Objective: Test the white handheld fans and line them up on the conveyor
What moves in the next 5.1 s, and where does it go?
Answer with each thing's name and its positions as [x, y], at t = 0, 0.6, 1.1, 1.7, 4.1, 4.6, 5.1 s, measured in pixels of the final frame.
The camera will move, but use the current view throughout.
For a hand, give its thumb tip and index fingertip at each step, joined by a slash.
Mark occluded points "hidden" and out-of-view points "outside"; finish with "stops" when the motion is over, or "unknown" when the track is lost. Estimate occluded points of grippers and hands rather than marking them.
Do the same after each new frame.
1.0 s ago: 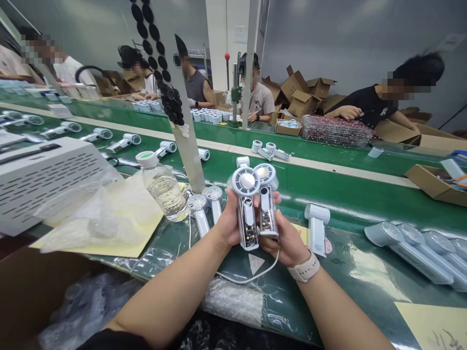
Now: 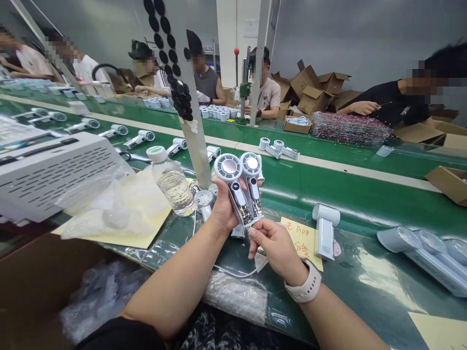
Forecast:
white handheld fan: [235, 190] [235, 189] [230, 187] [234, 189] [275, 207] [256, 188] [260, 189]
white handheld fan: [252, 185] [250, 185] [248, 184] [252, 185] [299, 184] [291, 196] [295, 195]
white charging cable: [242, 275] [238, 282] [243, 279] [245, 280] [250, 263] stops
left hand: [216, 177]/[244, 191] [217, 180]/[245, 193] [210, 174]/[240, 190] [216, 180]/[245, 192] [270, 213]/[269, 200] [267, 203]/[262, 188] [271, 206]/[267, 191]
right hand: [244, 229]/[251, 238] [253, 221]/[253, 235] [252, 223]/[255, 239] [262, 218]/[264, 235] [273, 222]/[276, 200] [280, 209]/[282, 201] [286, 209]/[288, 201]

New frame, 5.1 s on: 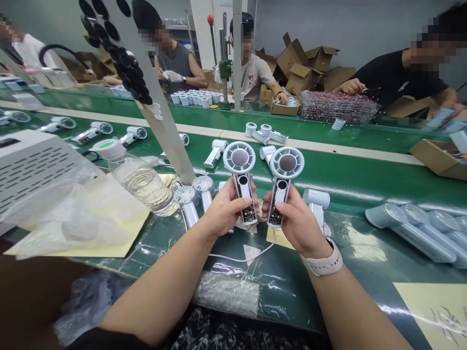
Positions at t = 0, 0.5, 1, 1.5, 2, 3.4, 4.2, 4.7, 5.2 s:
white handheld fan: [243, 182] [241, 185] [244, 185] [244, 187] [248, 188] [251, 192] [263, 193] [259, 197] [199, 196]
white handheld fan: [282, 185] [279, 188] [279, 190] [277, 194] [279, 192] [286, 201] [296, 195] [300, 201] [394, 264]
left hand: [255, 200]/[251, 182] [254, 202]/[251, 181] [255, 202]/[252, 183] [254, 197]/[251, 184] [258, 196]/[250, 187] [247, 184]/[259, 197] [261, 204]/[262, 186] [262, 215]/[263, 190] [205, 193]/[228, 186]
right hand: [273, 201]/[275, 192] [272, 201]/[271, 193] [273, 199]/[271, 194] [272, 200]/[270, 196] [272, 197]/[271, 196] [293, 189]/[276, 201] [297, 189]/[294, 182] [276, 213]/[290, 183] [324, 207]/[314, 205]

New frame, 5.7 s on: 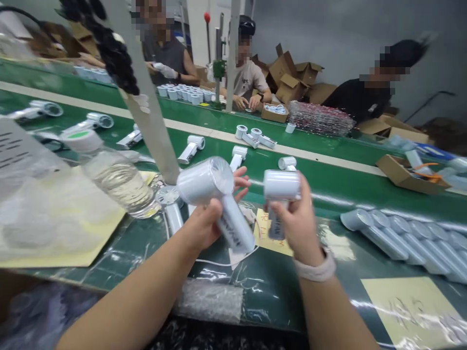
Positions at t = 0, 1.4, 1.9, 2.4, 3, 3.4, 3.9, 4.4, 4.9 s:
white handheld fan: [238, 156] [238, 156] [238, 156] [238, 156] [231, 197] [219, 187] [210, 188] [209, 188] [208, 193]
white handheld fan: [287, 163] [287, 163] [284, 154] [248, 153] [204, 202] [231, 184] [223, 184] [218, 182] [222, 184]
white charging cable: [225, 264] [225, 264] [225, 264] [225, 264] [225, 264] [227, 262] [222, 290] [208, 296] [215, 296]
left hand: [217, 199]/[245, 188] [248, 204]/[247, 195] [243, 203]/[245, 196] [243, 208]/[246, 199] [230, 180]/[245, 197] [213, 180]/[231, 183] [179, 176]/[219, 188] [183, 184]/[219, 191] [174, 185]/[220, 196]
right hand: [270, 201]/[291, 171] [329, 213]/[341, 196] [271, 165]/[276, 160] [247, 166]/[252, 162] [240, 209]/[240, 209] [251, 218]/[248, 218] [228, 233]/[229, 237] [232, 224]/[234, 242] [229, 234]/[228, 248]

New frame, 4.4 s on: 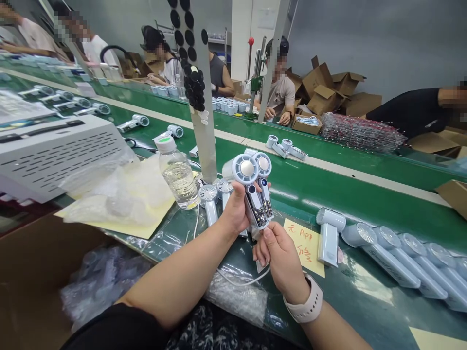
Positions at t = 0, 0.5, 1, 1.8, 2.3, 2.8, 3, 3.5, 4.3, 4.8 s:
white handheld fan: [249, 189] [249, 193] [242, 188] [250, 194] [278, 193] [275, 192] [275, 192] [274, 195] [276, 199] [274, 200]
white handheld fan: [263, 184] [267, 186] [261, 182] [269, 184] [320, 199] [326, 204] [326, 204] [325, 207] [323, 208] [332, 210]
white charging cable: [242, 284] [247, 286] [245, 279] [247, 281] [247, 264] stops
left hand: [233, 182]/[257, 193] [228, 182]/[259, 197] [220, 174]/[250, 191] [226, 183]/[261, 195] [277, 201]/[283, 198] [288, 215]/[286, 200] [287, 214]/[286, 196] [285, 214]/[282, 197] [288, 211]/[279, 199] [290, 207]/[276, 197]
right hand: [267, 224]/[265, 242] [263, 233]/[258, 247] [266, 229]/[261, 244] [270, 224]/[265, 241] [293, 224]/[298, 201] [304, 221]/[306, 208] [303, 221]/[307, 207] [304, 220]/[303, 208] [302, 215]/[302, 211] [311, 210]/[308, 213]

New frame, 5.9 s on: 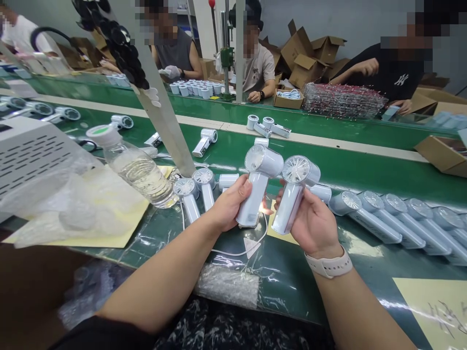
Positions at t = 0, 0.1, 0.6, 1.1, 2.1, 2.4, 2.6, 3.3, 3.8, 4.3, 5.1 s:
white handheld fan: [256, 183] [255, 183] [253, 186] [266, 187] [263, 214] [197, 172] [214, 201] [269, 261] [271, 262] [273, 259] [272, 258]
white handheld fan: [293, 191] [292, 192] [293, 200] [305, 193] [305, 210] [424, 302] [376, 222] [328, 248] [319, 239] [317, 235] [314, 237]
left hand: [254, 181]/[259, 183] [254, 181]/[259, 181] [252, 177]/[260, 186] [262, 194]/[255, 183] [266, 213]/[273, 198] [216, 172]/[226, 169] [240, 206]/[244, 189] [277, 247]/[284, 243] [282, 260]/[302, 223] [278, 273]/[306, 233] [278, 277]/[297, 240]
right hand: [303, 185]/[291, 185] [304, 185]/[290, 186] [302, 188]/[285, 196] [318, 185]/[304, 181] [276, 217]/[290, 185] [324, 233]/[322, 221] [337, 226]/[329, 198] [305, 263]/[286, 224] [295, 235]/[280, 220] [291, 224]/[284, 217] [288, 226]/[282, 219]

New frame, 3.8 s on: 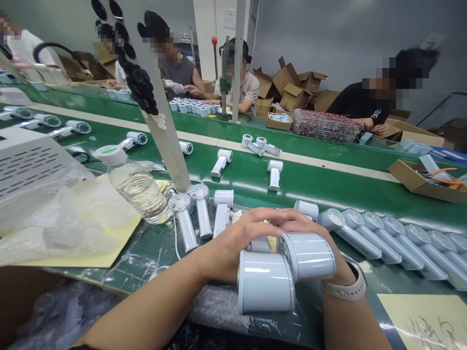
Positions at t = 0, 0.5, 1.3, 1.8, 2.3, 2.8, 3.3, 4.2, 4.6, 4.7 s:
white handheld fan: [265, 277] [267, 274] [266, 274] [262, 269] [256, 221] [294, 231] [448, 282] hidden hidden hidden
white handheld fan: [308, 255] [306, 251] [304, 253] [305, 250] [256, 254] [264, 247] [399, 266] hidden hidden hidden
white handheld fan: [275, 173] [275, 173] [275, 173] [275, 173] [275, 173] [275, 173] [275, 173] [275, 173] [262, 182] [255, 187]
left hand: [275, 275]/[292, 239] [272, 289]/[295, 249] [272, 293]/[288, 256] [266, 304]/[290, 230] [269, 240]/[254, 185] [245, 194]/[234, 198] [266, 215]/[257, 221] [268, 214]/[262, 223] [262, 226]/[261, 230] [260, 228]/[258, 231]
right hand: [287, 251]/[274, 236] [283, 241]/[277, 233] [281, 242]/[275, 236] [290, 249]/[278, 230] [259, 252]/[272, 196] [296, 238]/[258, 206] [428, 296]/outside [367, 210]/[365, 199] unknown

